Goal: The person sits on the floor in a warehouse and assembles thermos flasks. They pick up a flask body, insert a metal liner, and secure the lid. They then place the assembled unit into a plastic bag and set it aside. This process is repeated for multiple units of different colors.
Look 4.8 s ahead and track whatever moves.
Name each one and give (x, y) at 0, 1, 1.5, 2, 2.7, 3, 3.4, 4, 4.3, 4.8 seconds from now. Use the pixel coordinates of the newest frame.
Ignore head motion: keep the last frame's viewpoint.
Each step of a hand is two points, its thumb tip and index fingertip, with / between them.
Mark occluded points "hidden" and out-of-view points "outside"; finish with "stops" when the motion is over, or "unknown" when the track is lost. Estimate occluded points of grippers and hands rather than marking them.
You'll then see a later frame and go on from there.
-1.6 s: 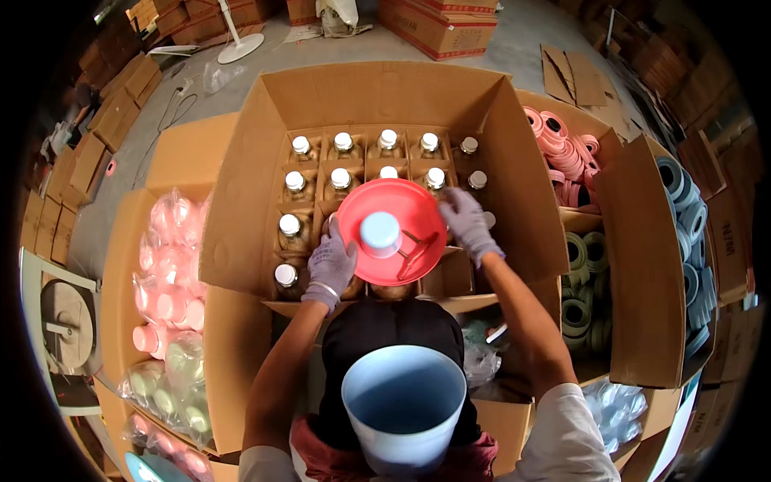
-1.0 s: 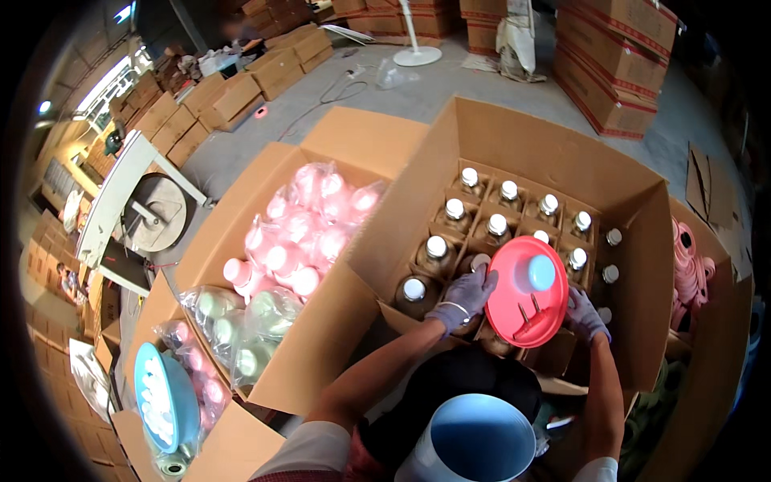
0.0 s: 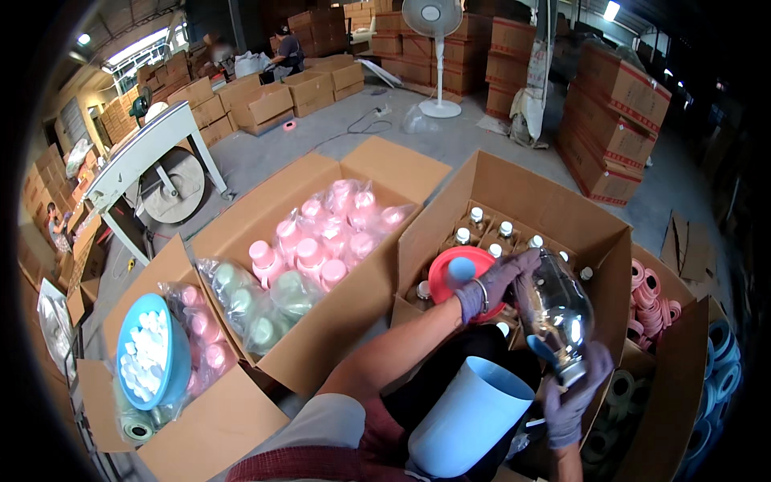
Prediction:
light blue flask body: (470, 417) (423, 408) (497, 380) (475, 382) (476, 403) (510, 418) (492, 424) (481, 422) (482, 428) (462, 471)
silver flask liner: (554, 310) (479, 431) (534, 390) hidden hidden hidden hidden hidden hidden hidden
light blue flask base ring: hidden hidden hidden hidden (693, 392) (712, 326) (585, 306) (505, 383) (505, 390) outside
left hand: (525, 253)/(539, 258) (444, 349)/(455, 322) (484, 342)/(484, 329) (507, 349)/(510, 336) (502, 408)/(493, 390) (564, 357)/(584, 330) (564, 325)/(565, 294) (468, 405)/(504, 383) (486, 418)/(510, 385) (442, 428)/(450, 424)
right hand: (550, 379)/(588, 347) (455, 466)/(491, 411) (524, 420)/(571, 365) (453, 467)/(480, 443) (693, 370)/(693, 377) (717, 347)/(727, 327) (582, 349)/(606, 319) (535, 386)/(522, 377) (532, 378)/(512, 371) (528, 472)/(541, 449)

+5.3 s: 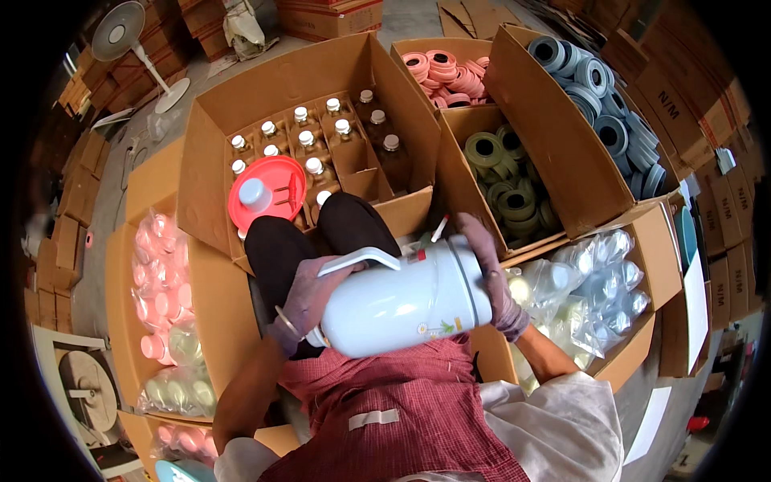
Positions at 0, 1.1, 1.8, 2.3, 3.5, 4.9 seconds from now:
light blue flask body: (400, 301) (382, 260) (351, 257) (162, 236) (175, 278) (234, 269)
light blue flask base ring: (471, 280) (460, 248) (434, 236) (132, 182) (153, 246) (301, 259)
red two-pronged wrench: (290, 190) (290, 190) (290, 190) hidden (299, 196) (301, 217)
left hand: (362, 289)/(364, 268) (353, 264)/(353, 255) (305, 252)/(312, 241) (177, 283)/(160, 268) (164, 326)/(169, 307) (166, 275)/(170, 267)
right hand: (466, 266)/(459, 231) (456, 214)/(433, 204) (408, 211)/(391, 187) (251, 186)/(238, 164) (290, 193)/(306, 183) (288, 234)/(296, 240)

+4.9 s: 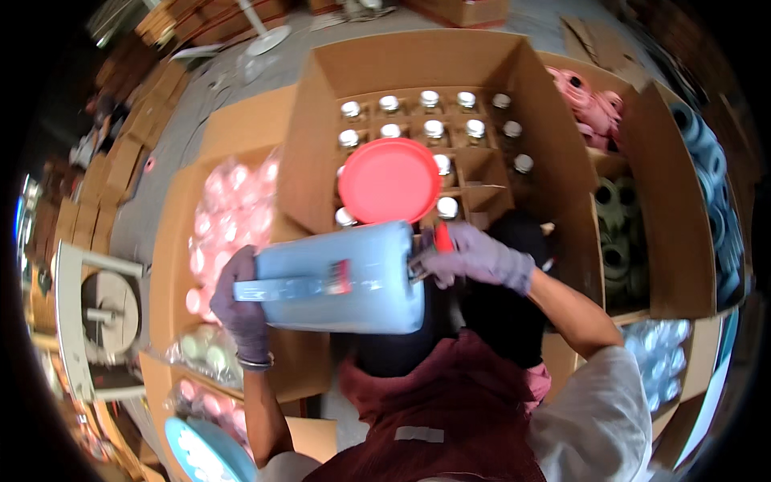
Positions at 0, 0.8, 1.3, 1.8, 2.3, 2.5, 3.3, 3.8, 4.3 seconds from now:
light blue flask body: (337, 280) (462, 351) (477, 355) (477, 355) (477, 355) (477, 355) (554, 380) (651, 358) (630, 373)
light blue cup cap: hidden (409, 245) (433, 265) (470, 265) (481, 265) (481, 265) (607, 305) (672, 340) (638, 370)
light blue flask base ring: (412, 276) (467, 398) (467, 407) hidden hidden hidden hidden hidden hidden
red two-pronged wrench: (438, 241) (427, 186) stops
clear plastic bag: hidden hidden (654, 393) (564, 102) (462, 157) (453, 238) (574, 364) (661, 350) (632, 372)
left hand: (243, 267)/(248, 255) (410, 322)/(406, 291) (396, 294)/(367, 244) (520, 244)/(529, 127) (425, 181)/(425, 164) (408, 296)/(418, 277) (512, 478)/(529, 471) (535, 399)/(543, 389) (538, 387)/(541, 378)
right hand: (422, 260)/(425, 265) (669, 346)/(672, 342) (658, 394)/(651, 395) (614, 39)/(583, 26) (524, 167)/(519, 152) (533, 234)/(534, 222) (595, 392)/(582, 386) (645, 366)/(640, 371) (630, 401)/(638, 397)

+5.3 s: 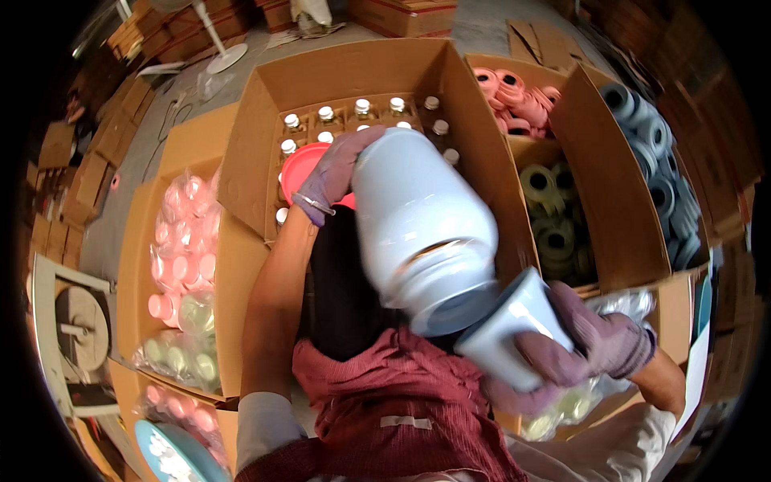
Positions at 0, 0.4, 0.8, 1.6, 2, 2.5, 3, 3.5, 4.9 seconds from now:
light blue flask body: (424, 229) (391, 277) (386, 243) (403, 292) (352, 338) (352, 315) (379, 235) (377, 249) (384, 299)
light blue cup cap: (516, 331) (344, 166) (345, 157) stops
silver flask liner: (451, 159) (451, 159) (460, 170) (387, 153) (385, 211) (382, 307) (442, 208) hidden hidden
left hand: (387, 155)/(399, 146) (370, 285)/(379, 263) (357, 264)/(370, 244) (351, 110)/(361, 100) (281, 303)/(282, 290) (351, 290)/(344, 253) (374, 239)/(367, 226) (387, 220)/(365, 207) (392, 252)/(371, 249)
right hand: (525, 334)/(501, 347) (346, 176)/(354, 143) (454, 171)/(456, 159) (457, 215)/(462, 167) (418, 404)/(415, 343) (395, 368)/(362, 274) (420, 236)/(429, 156) (433, 353)/(457, 290) (662, 232)/(684, 196)

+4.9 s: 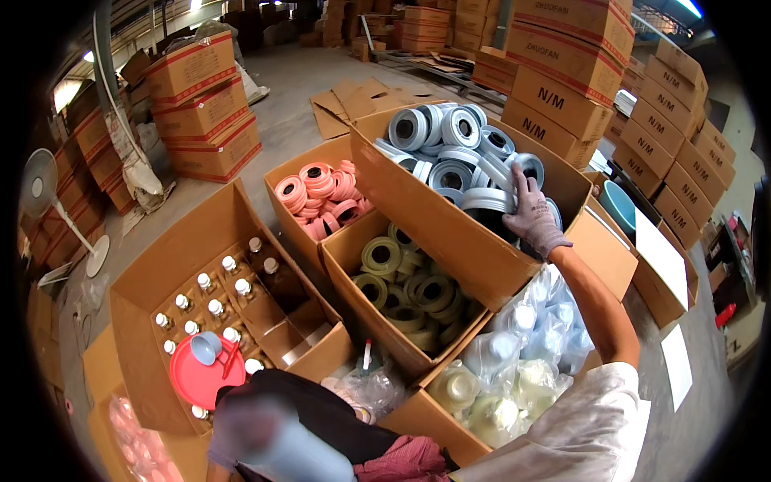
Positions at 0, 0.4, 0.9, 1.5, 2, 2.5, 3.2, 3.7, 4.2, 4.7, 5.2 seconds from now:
light blue flask body: (295, 452) (291, 456) (284, 468) (284, 466) (284, 466) (285, 469) (352, 473) (324, 456) (316, 444) (312, 448) (307, 451)
light blue flask base ring: (520, 175) (490, 158) (488, 143) (192, 348) (191, 349) (258, 426) (404, 437) (371, 422) (383, 418) (367, 418) (351, 415)
left hand: (272, 418)/(260, 421) (255, 405)/(249, 409) (244, 389)/(237, 371) (162, 360)/(195, 325) (204, 384)/(186, 339) (268, 464)/(256, 425) (309, 453)/(310, 443) (282, 459)/(281, 447) (284, 457)/(282, 447) (282, 455)/(282, 445) (275, 460)/(272, 448)
right hand: (512, 218)/(512, 167) (520, 155)/(511, 125) (512, 135)/(507, 119) (233, 339)/(175, 335) (208, 362)/(186, 330) (257, 401)/(249, 399) (371, 436)/(357, 409) (365, 407)/(352, 381) (361, 371)/(339, 383) (348, 378)/(328, 382) (330, 386)/(311, 379)

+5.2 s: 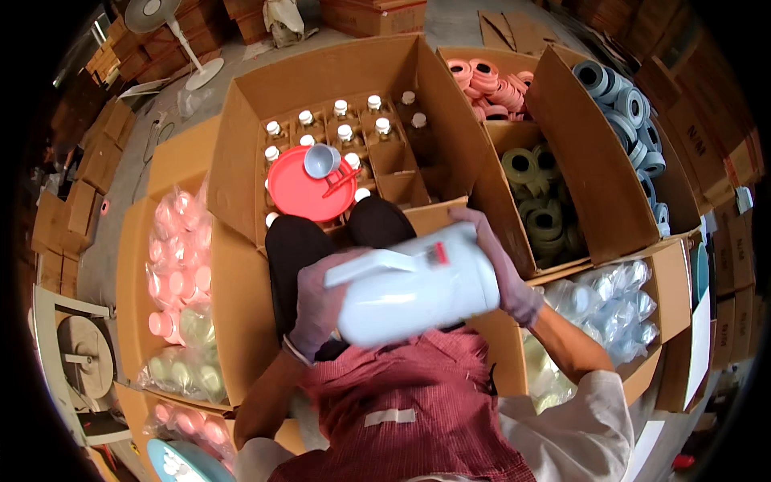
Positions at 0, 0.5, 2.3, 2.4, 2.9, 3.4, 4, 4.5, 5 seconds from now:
red two-pronged wrench: (339, 182) (339, 182) (352, 180) (354, 187) (361, 163) (452, 144) (447, 176) (346, 187) (346, 187)
light blue flask body: (412, 287) (337, 250) (226, 146) (220, 153) (269, 159) (370, 243) (280, 187) (381, 309) (370, 315)
light blue cup cap: (322, 160) (322, 160) (312, 196) (304, 199) (322, 241) hidden hidden (326, 237) (310, 234)
light blue flask base ring: (482, 265) (400, 200) (177, 119) (173, 124) (248, 95) (423, 221) (352, 187) (382, 287) (408, 369)
left hand: (367, 284)/(374, 268) (271, 252)/(284, 246) (267, 182)/(241, 174) (264, 185)/(238, 178) (267, 192)/(251, 179) (336, 199)/(349, 204) (202, 157)/(209, 149) (358, 281)/(355, 269) (309, 288)/(305, 255)
right hand: (475, 228)/(449, 217) (386, 177)/(365, 151) (350, 222)/(342, 215) (349, 226)/(344, 221) (360, 170)/(361, 168) (473, 216)/(464, 201) (430, 156)/(418, 172) (384, 188)/(381, 179) (620, 273)/(615, 270)

